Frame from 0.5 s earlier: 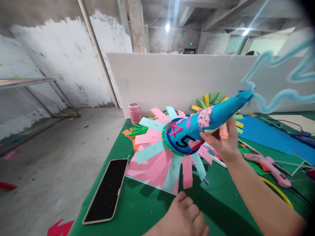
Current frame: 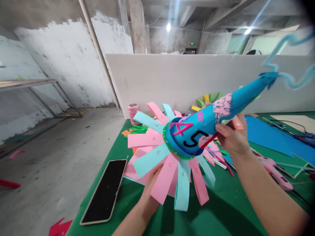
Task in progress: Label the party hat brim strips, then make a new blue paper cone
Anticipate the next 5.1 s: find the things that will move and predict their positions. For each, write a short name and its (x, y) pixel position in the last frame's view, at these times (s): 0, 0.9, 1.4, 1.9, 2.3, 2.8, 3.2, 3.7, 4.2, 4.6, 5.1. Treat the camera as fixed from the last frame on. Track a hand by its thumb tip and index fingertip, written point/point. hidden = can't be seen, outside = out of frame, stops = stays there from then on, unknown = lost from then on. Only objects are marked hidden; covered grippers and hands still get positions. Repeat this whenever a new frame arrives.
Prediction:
blue party hat with pink and light blue brim strips: (196, 130) (178, 148) (178, 148) (180, 154) stops
orange highlighter pen: (237, 123) (196, 134) (196, 136) (239, 187) outside (223, 233) (219, 230) (208, 218) (205, 228) outside (209, 223)
right hand: (215, 124)/(225, 104) (188, 141)/(192, 121) (182, 143)/(188, 121) (230, 180)/(217, 165) outside (211, 230)/outside (207, 230)/(204, 235) (203, 212)/(199, 222) (198, 222)/(195, 231) (202, 234)/outside (205, 215)/(200, 219)

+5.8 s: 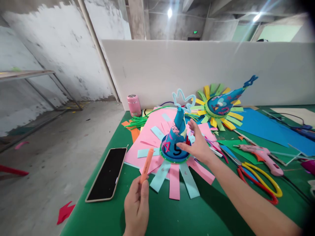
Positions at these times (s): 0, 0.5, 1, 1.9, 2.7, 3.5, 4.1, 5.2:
blue party hat with pink and light blue brim strips: (176, 142) (178, 125) (173, 104) (174, 110) stops
orange highlighter pen: (146, 167) (139, 168) (139, 165) (155, 173) (211, 153) (213, 152) (216, 152) (216, 152)
pink paper sheets: (143, 144) (143, 144) (143, 144) (143, 144) (143, 144) (143, 144) (143, 144) (164, 131)
left hand: (146, 183)/(147, 181) (141, 187)/(143, 183) (144, 187)/(147, 184) (154, 187)/(155, 181) (151, 206)/(149, 193) (114, 181)/(102, 172) (116, 179)/(102, 168) (150, 144)/(152, 147)
right hand: (179, 144)/(191, 120) (179, 127)/(185, 107) (173, 103)/(180, 89) (182, 152)/(179, 148) (209, 153)/(213, 158) (196, 143)/(193, 139) (169, 177)/(164, 159) (188, 145)/(187, 137)

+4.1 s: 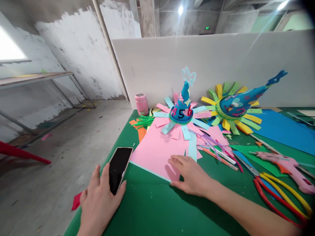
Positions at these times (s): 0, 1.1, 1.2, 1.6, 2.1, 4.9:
pink paper sheets: (158, 151) (168, 134) (169, 133) (164, 142) (166, 134) (167, 136)
left hand: (121, 177)/(108, 165) (156, 145)/(157, 147) (155, 143)/(156, 146) (157, 161)/(160, 161) (153, 148)/(160, 141) (163, 145)/(162, 142)
right hand: (174, 180)/(170, 161) (196, 149)/(195, 139) (197, 147)/(195, 142) (197, 148)/(197, 143) (190, 176)/(183, 170) (183, 131)/(183, 129)

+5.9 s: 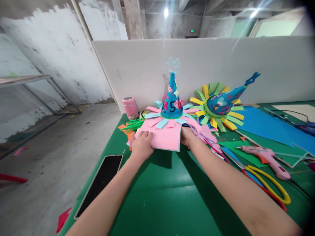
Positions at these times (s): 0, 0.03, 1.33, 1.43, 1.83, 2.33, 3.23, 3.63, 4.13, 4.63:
pink paper sheets: (162, 135) (162, 136) (162, 120) (162, 120) (161, 115) (161, 118) (163, 120) (165, 124) (165, 128) (165, 141)
blue paper sheet with curved cut edge: hidden hidden (160, 132) (160, 130) (161, 128) (161, 132) (163, 133) (164, 136) (164, 147) (157, 189)
left hand: (150, 146)/(154, 136) (150, 145)/(155, 136) (152, 125)/(149, 125) (152, 124)/(149, 124) (151, 120)/(148, 120) (151, 123)/(148, 123) (154, 126)/(151, 125) (156, 129)/(153, 127) (159, 133)/(157, 130) (166, 168)/(164, 144)

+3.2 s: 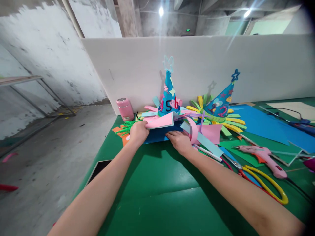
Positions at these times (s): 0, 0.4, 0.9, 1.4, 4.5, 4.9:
pink paper sheets: (159, 121) (161, 126) (162, 130) (154, 139) stops
blue paper sheet with curved cut edge: (159, 135) (160, 138) (161, 150) (153, 196) (161, 192) (183, 195)
left hand: (150, 128)/(147, 127) (151, 131)/(149, 129) (155, 135)/(153, 132) (163, 172)/(160, 147) (106, 216)/(112, 194) (131, 185)/(130, 170)
right hand: (170, 139)/(165, 135) (174, 140)/(169, 136) (180, 156)/(171, 150) (183, 199)/(170, 192) (211, 147)/(205, 144) (217, 154)/(209, 147)

